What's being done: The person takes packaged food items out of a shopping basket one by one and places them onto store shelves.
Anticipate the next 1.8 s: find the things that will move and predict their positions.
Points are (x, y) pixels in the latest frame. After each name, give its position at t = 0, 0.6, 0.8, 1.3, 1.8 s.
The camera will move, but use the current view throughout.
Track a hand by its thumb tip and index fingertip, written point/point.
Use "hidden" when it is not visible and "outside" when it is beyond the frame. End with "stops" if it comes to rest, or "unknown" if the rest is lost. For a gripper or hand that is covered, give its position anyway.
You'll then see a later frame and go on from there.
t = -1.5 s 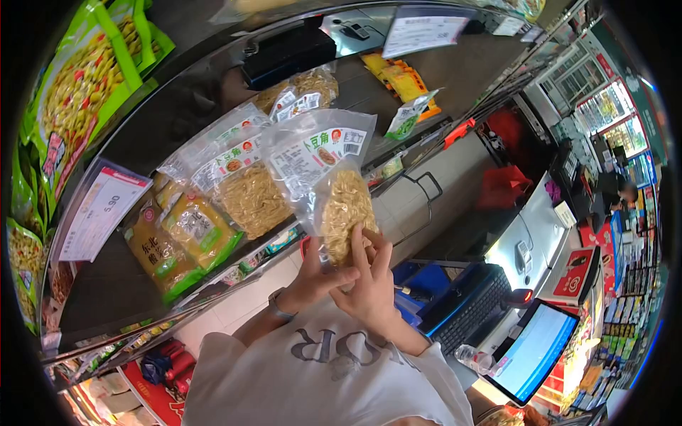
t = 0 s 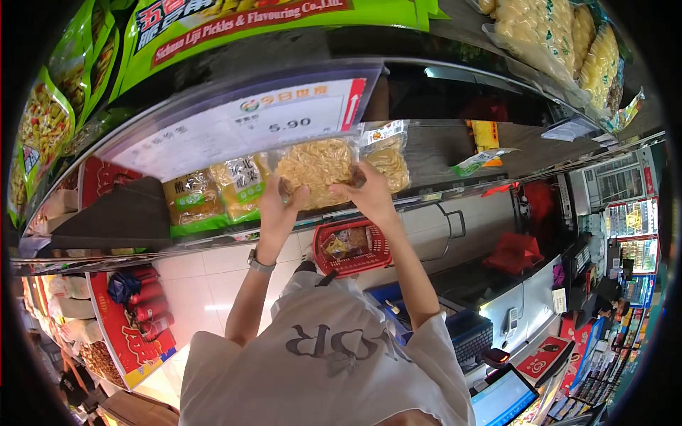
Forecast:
clear packet of pale dried vegetables: (315, 166) (324, 179) (326, 183) (319, 165) (319, 165)
left hand: (306, 189)/(292, 180) (306, 196)/(291, 192) (309, 194)/(294, 185) (304, 205)/(288, 195) (319, 257)/(327, 259)
right hand: (331, 190)/(346, 166) (336, 194)/(355, 180) (335, 191)/(356, 177) (367, 212)/(381, 196) (421, 281)/(419, 272)

